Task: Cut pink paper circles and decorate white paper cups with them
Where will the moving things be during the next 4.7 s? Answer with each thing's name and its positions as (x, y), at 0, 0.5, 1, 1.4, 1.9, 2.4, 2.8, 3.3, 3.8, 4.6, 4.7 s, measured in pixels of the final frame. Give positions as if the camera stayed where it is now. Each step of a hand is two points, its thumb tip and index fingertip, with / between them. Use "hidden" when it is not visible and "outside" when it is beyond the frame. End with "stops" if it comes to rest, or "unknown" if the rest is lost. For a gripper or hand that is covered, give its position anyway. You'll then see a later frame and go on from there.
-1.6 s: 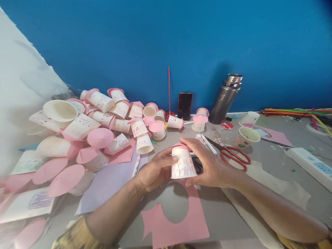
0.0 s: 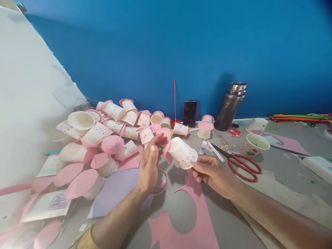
white paper cup with purple drawings: (183, 153) (190, 145) (191, 157) (186, 160) (188, 158) (186, 161) (187, 160) (188, 161) (190, 163) (195, 169) (195, 169)
pink paper cone cap: (168, 151) (180, 178) (180, 178) (172, 159) (173, 157) (174, 158) (175, 157) (176, 156) (177, 151) (183, 154) (183, 154)
left hand: (154, 142)/(165, 138) (170, 151)/(171, 155) (165, 162)/(164, 166) (168, 158)/(164, 164) (173, 154)/(170, 161) (172, 149)/(182, 151) (172, 151)/(181, 152) (176, 151)/(182, 151) (179, 161)/(184, 148) (183, 160)/(188, 150) (183, 159)/(188, 151)
right hand: (191, 164)/(190, 170) (197, 154)/(201, 161) (202, 160)/(209, 169) (201, 169)/(207, 178) (200, 167)/(207, 176) (200, 168)/(206, 181) (200, 170)/(204, 180) (200, 172)/(204, 183) (203, 167)/(207, 163) (209, 159)/(212, 171) (210, 159)/(212, 172)

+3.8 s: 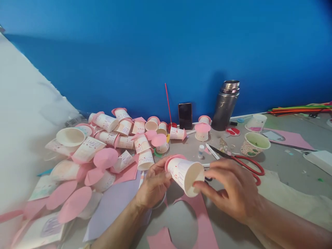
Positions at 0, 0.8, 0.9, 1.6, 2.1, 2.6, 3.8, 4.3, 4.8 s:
white paper cup with purple drawings: (185, 174) (191, 180) (191, 180) (191, 180) (191, 179) (192, 165) (190, 170) (190, 171) (189, 176)
pink paper cone cap: (172, 161) (178, 163) (178, 164) (179, 167) (178, 168) (177, 169) (176, 167) (176, 167) (174, 170)
left hand: (173, 173)/(178, 157) (178, 171)/(183, 158) (177, 171)/(184, 160) (172, 163)/(186, 163) (173, 163)/(184, 163) (175, 164)/(183, 165) (173, 164)/(181, 161) (174, 164)/(181, 160) (174, 164)/(178, 162)
right hand: (198, 179)/(203, 174) (205, 169)/(209, 181) (205, 169)/(209, 182) (208, 167)/(212, 183) (205, 166)/(214, 179) (198, 161)/(211, 169) (199, 163)/(210, 171) (199, 163)/(211, 171) (198, 166)/(211, 175)

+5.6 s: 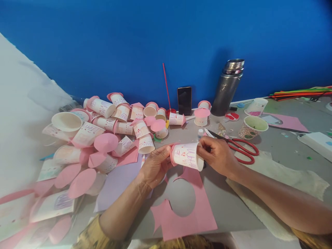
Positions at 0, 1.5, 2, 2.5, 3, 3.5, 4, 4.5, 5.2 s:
white paper cup with purple drawings: (188, 156) (190, 148) (190, 145) (182, 155) (179, 164) (182, 165) (181, 165) (178, 168) (179, 168)
pink paper cone cap: (173, 154) (172, 148) (178, 133) (169, 144) (174, 150) (180, 155) stops
left hand: (172, 145)/(177, 145) (175, 152)/(172, 137) (176, 151)/(183, 146) (175, 149)/(178, 149) (184, 160)/(174, 143) (186, 165)/(179, 150) (180, 167)/(170, 144) (175, 144)/(169, 154) (176, 147)/(170, 155)
right hand: (195, 148)/(205, 154) (192, 157)/(195, 156) (200, 141)/(199, 142) (197, 149)/(194, 155) (197, 149)/(190, 140) (183, 162)/(181, 148) (188, 153)/(186, 149) (182, 159)/(183, 153) (181, 159)/(184, 157)

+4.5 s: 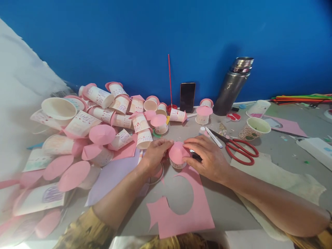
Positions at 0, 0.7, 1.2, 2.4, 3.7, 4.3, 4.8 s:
white paper cup with purple drawings: (178, 165) (179, 165) (179, 165) (182, 164) (184, 170) stops
pink paper cone cap: (178, 153) (179, 153) (179, 153) (181, 153) (184, 158) stops
left hand: (177, 140)/(169, 150) (178, 143)/(170, 152) (177, 143)/(171, 151) (178, 144)/(171, 153) (181, 147)/(173, 155) (184, 165)/(185, 154) (183, 164)/(182, 152)
right hand: (182, 156)/(184, 150) (182, 156)/(184, 154) (183, 155)/(186, 155) (185, 152)/(194, 158) (180, 146)/(193, 152) (180, 146)/(192, 153) (188, 150)/(202, 155)

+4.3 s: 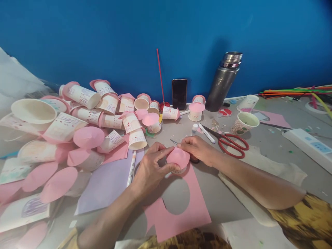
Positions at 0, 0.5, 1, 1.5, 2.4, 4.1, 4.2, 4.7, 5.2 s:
white paper cup with purple drawings: (179, 171) (179, 170) (177, 169) (177, 171) (176, 171) (178, 164) (175, 158) (175, 151) (176, 148)
pink paper cone cap: (178, 158) (178, 157) (177, 157) (176, 159) (176, 159) (174, 151) (169, 145) (163, 141) (167, 138)
left hand: (177, 163)/(178, 152) (177, 163)/(176, 151) (169, 153)/(168, 142) (172, 144)/(172, 144) (176, 145)/(174, 142) (175, 163)/(164, 134) (173, 157)/(161, 132) (167, 148)/(166, 135) (169, 147)/(172, 137)
right hand: (173, 145)/(185, 151) (181, 149)/(195, 152) (182, 145)/(189, 148) (179, 156)/(183, 147) (178, 162)/(177, 149) (194, 154)/(194, 151) (194, 152)/(195, 152) (191, 148)/(197, 157) (190, 147)/(201, 157)

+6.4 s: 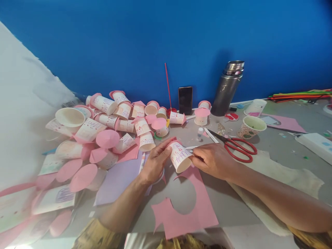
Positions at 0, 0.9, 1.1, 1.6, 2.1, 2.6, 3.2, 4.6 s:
white paper cup with purple drawings: (181, 157) (183, 145) (182, 147) (175, 149) (182, 128) (176, 131) stops
pink paper cone cap: (173, 144) (173, 134) (171, 136) (169, 140) (180, 117) (175, 123) stops
left hand: (172, 145)/(176, 138) (171, 147)/(173, 136) (174, 151)/(174, 137) (170, 151)/(154, 128) (182, 126)/(170, 109) (178, 149)/(185, 147) (187, 170)/(186, 175) (181, 162)/(185, 165)
right hand: (193, 155)/(203, 164) (196, 144)/(200, 153) (196, 144)/(198, 152) (191, 147)/(195, 153) (187, 153)/(193, 157) (188, 155)/(191, 158) (193, 146)/(201, 151) (207, 155)/(211, 155)

